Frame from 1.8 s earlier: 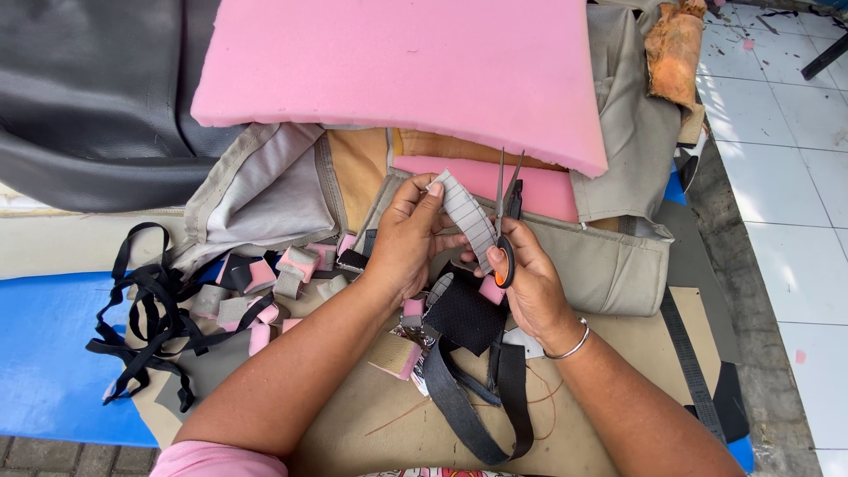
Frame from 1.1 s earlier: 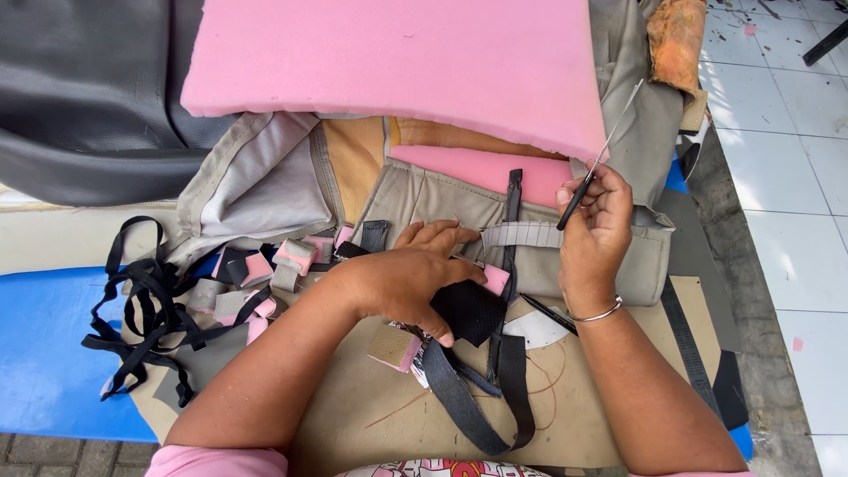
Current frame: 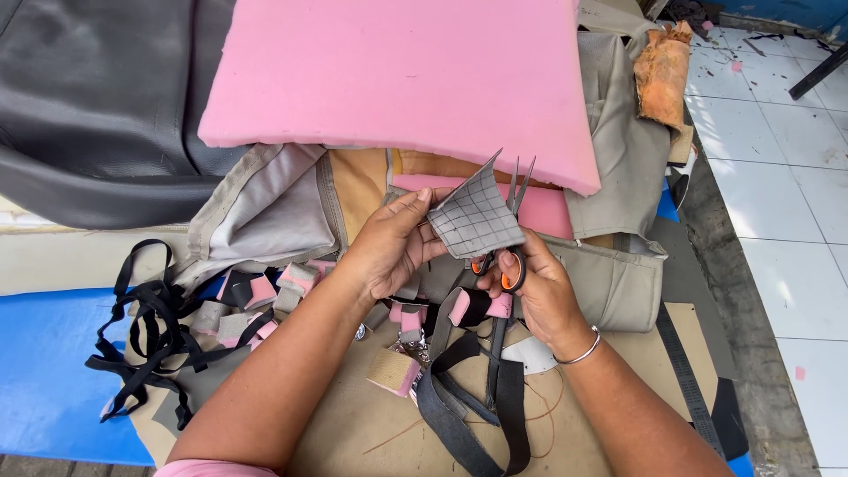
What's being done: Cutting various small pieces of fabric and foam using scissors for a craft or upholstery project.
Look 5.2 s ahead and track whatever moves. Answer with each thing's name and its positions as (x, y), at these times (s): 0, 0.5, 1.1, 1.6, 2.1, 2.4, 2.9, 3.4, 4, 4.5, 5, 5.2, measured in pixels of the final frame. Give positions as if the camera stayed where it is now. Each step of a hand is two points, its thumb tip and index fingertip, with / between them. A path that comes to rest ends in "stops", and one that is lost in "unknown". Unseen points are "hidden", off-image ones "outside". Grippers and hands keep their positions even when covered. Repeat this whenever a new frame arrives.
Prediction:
scissors with black and orange handles: (510, 238) (503, 241) (481, 262) (474, 264) (478, 264) stops
wide gray grid fabric piece with black back: (476, 216) (448, 182) (421, 155) (427, 163) (441, 176) (441, 177) (448, 184) (452, 191) (455, 193) (455, 192) (446, 198) (454, 203)
left hand: (432, 191)/(453, 193) (438, 211)/(414, 147) (428, 199)/(404, 139) (447, 212)/(422, 157) (453, 222)/(438, 174) (456, 222)/(440, 176) (459, 226)/(445, 176) (462, 234)/(447, 177) (471, 240)/(456, 176) (474, 247)/(461, 181) (461, 221)/(450, 189) (467, 229)/(454, 185)
right hand: (501, 253)/(496, 230) (487, 263)/(496, 228) (477, 277)/(471, 254) (474, 281)/(465, 258) (478, 278)/(468, 258) stops

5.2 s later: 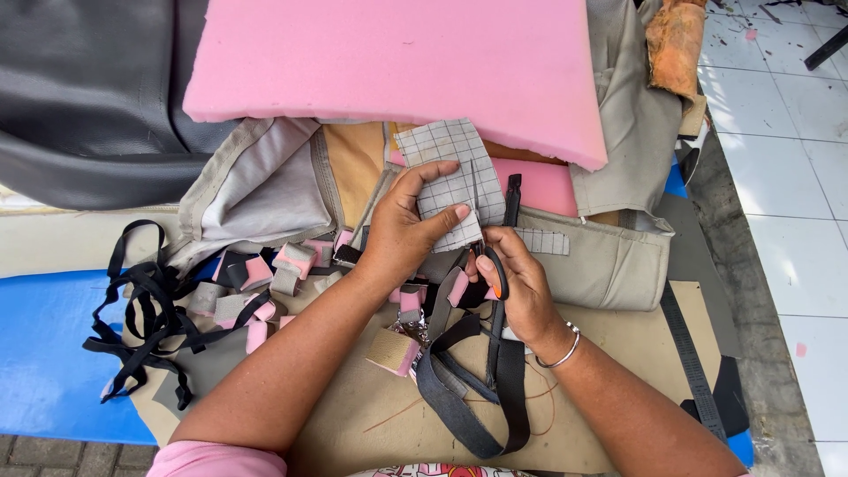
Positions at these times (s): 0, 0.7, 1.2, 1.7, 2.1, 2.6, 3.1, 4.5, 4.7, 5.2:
wide gray grid fabric piece with black back: (452, 180) (451, 182) (453, 184) (452, 188) (462, 193) (469, 198) (454, 198) (470, 207) stops
left hand: (465, 207)/(452, 161) (465, 210)/(450, 165) (468, 217)/(452, 175) (469, 224)/(456, 183) (473, 231)/(464, 191) (479, 239)/(472, 196) (456, 200)/(455, 186) (472, 217)/(470, 194) stops

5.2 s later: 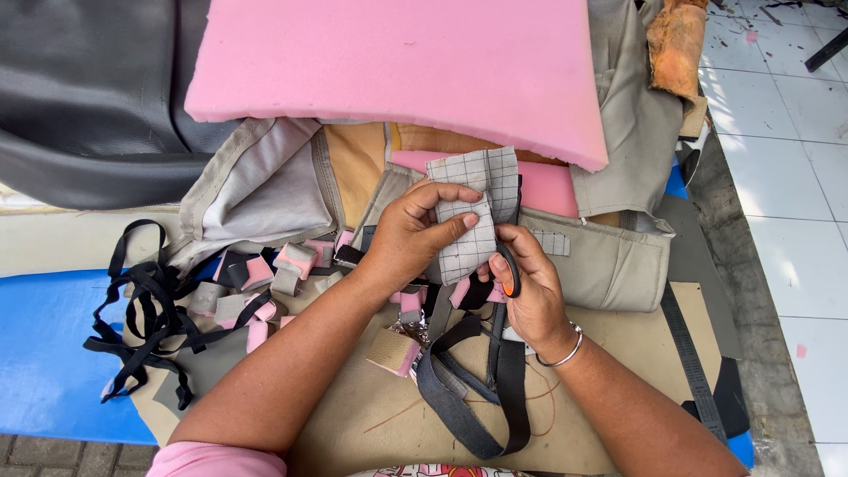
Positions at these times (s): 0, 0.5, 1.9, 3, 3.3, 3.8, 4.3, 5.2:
wide gray grid fabric piece with black back: (470, 208) (457, 214) (463, 222) (462, 229) (459, 235) (460, 242) (459, 245) (460, 249)
left hand: (474, 217)/(472, 194) (461, 200)/(463, 187) (471, 215)/(467, 193) (476, 223)/(475, 198) (465, 207)/(462, 194) (467, 210)/(462, 197) (467, 216)/(464, 202) (472, 222)/(471, 207)
right hand: (493, 254)/(485, 231) (480, 255)/(473, 234) (487, 252)/(476, 231) (492, 254)/(484, 230) (475, 258)/(468, 234) (492, 259)/(479, 239) (485, 263)/(474, 242) (490, 255)/(475, 233)

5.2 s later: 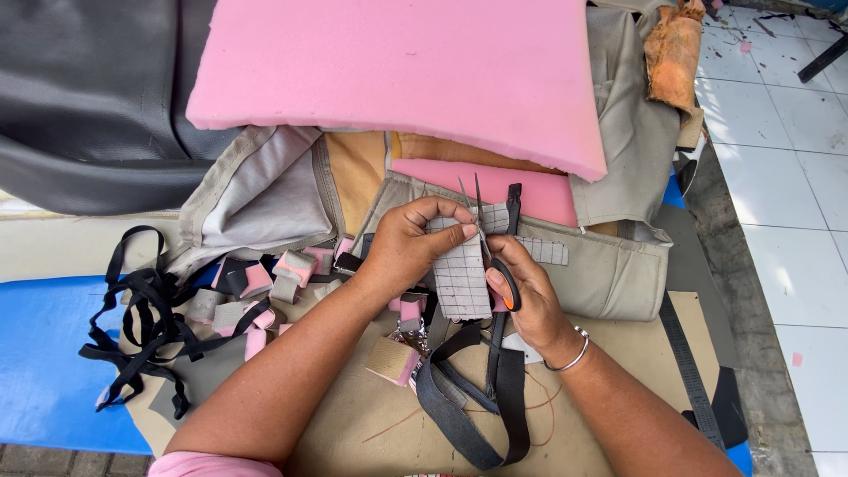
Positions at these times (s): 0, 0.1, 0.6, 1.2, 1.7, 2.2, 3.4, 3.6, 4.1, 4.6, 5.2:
wide gray grid fabric piece with black back: (461, 258) (461, 258) (460, 262) (456, 265) (455, 271) (454, 273) (453, 266) (448, 275) (451, 281) (446, 281) (447, 266)
left hand: (473, 231)/(472, 217) (472, 230)/(471, 216) (474, 235)/(473, 221) (471, 239)/(472, 227) (472, 243)/(474, 231) (474, 246)/(476, 235) (471, 231)/(452, 186) (475, 245)/(469, 182) (479, 249)/(479, 248) (483, 245)/(485, 246) (468, 224)/(470, 225)
right hand: (491, 265)/(475, 242) (490, 267)/(475, 244) (488, 262)/(474, 241) (486, 266)/(475, 247) (475, 267)/(467, 243) (480, 266)/(467, 246) (494, 264)/(477, 246) (516, 277)/(478, 261) (524, 279)/(478, 261) (522, 259)/(472, 264) (521, 258)/(471, 252)

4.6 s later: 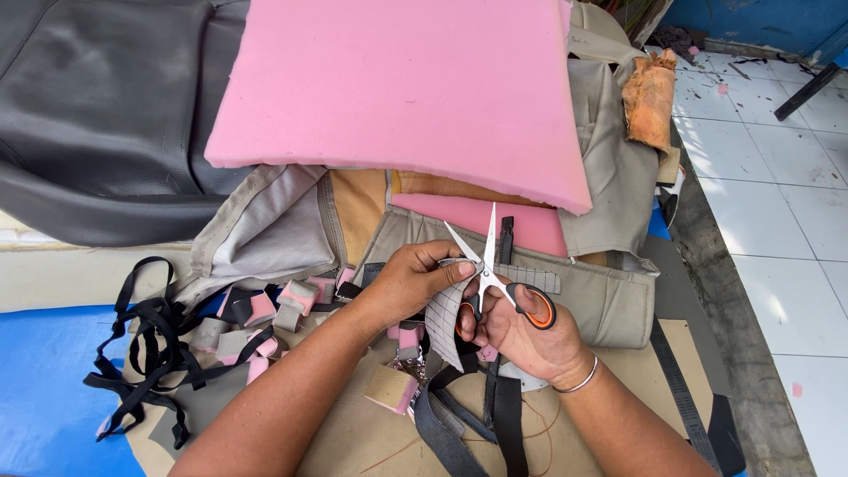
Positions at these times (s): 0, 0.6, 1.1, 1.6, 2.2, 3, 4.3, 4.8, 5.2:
scissors with black and orange handles: (490, 280) (488, 276) (493, 280) (509, 257) (489, 220) (477, 301) (467, 272) stops
wide gray grid fabric piece with black back: (445, 309) (445, 294) (451, 317) (445, 241) (460, 242) (435, 217) (427, 174) (427, 176) (434, 194)
left hand: (479, 274)/(481, 275) (465, 254)/(467, 255) (483, 270)/(486, 269) (449, 240)/(427, 202) (452, 262)/(444, 186) (424, 223)/(397, 170) (432, 234)/(404, 159) (438, 234)/(409, 156) (441, 233)/(431, 198)
right hand: (516, 287)/(469, 292) (515, 286)/(468, 281) (513, 298)/(487, 278) (496, 276)/(498, 244) (475, 232)/(479, 214) (467, 315)/(470, 288) (467, 286)/(454, 265) (460, 293)/(452, 273) (454, 293)/(454, 266)

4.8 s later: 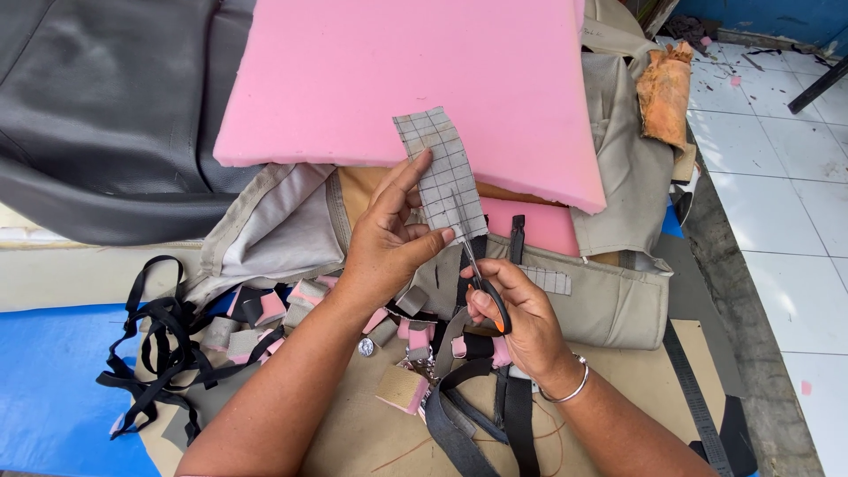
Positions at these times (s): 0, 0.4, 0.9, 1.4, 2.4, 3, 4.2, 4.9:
wide gray grid fabric piece with black back: (441, 175) (447, 193) (452, 201) (451, 199) (446, 203) (455, 202) (461, 210) (455, 203)
left hand: (452, 234)/(424, 155) (454, 233)/(444, 196) (457, 245)/(446, 200) (453, 240)/(443, 191) (449, 248)/(434, 210) (458, 243)/(443, 220) (466, 250)/(449, 216) (457, 234)/(444, 198)

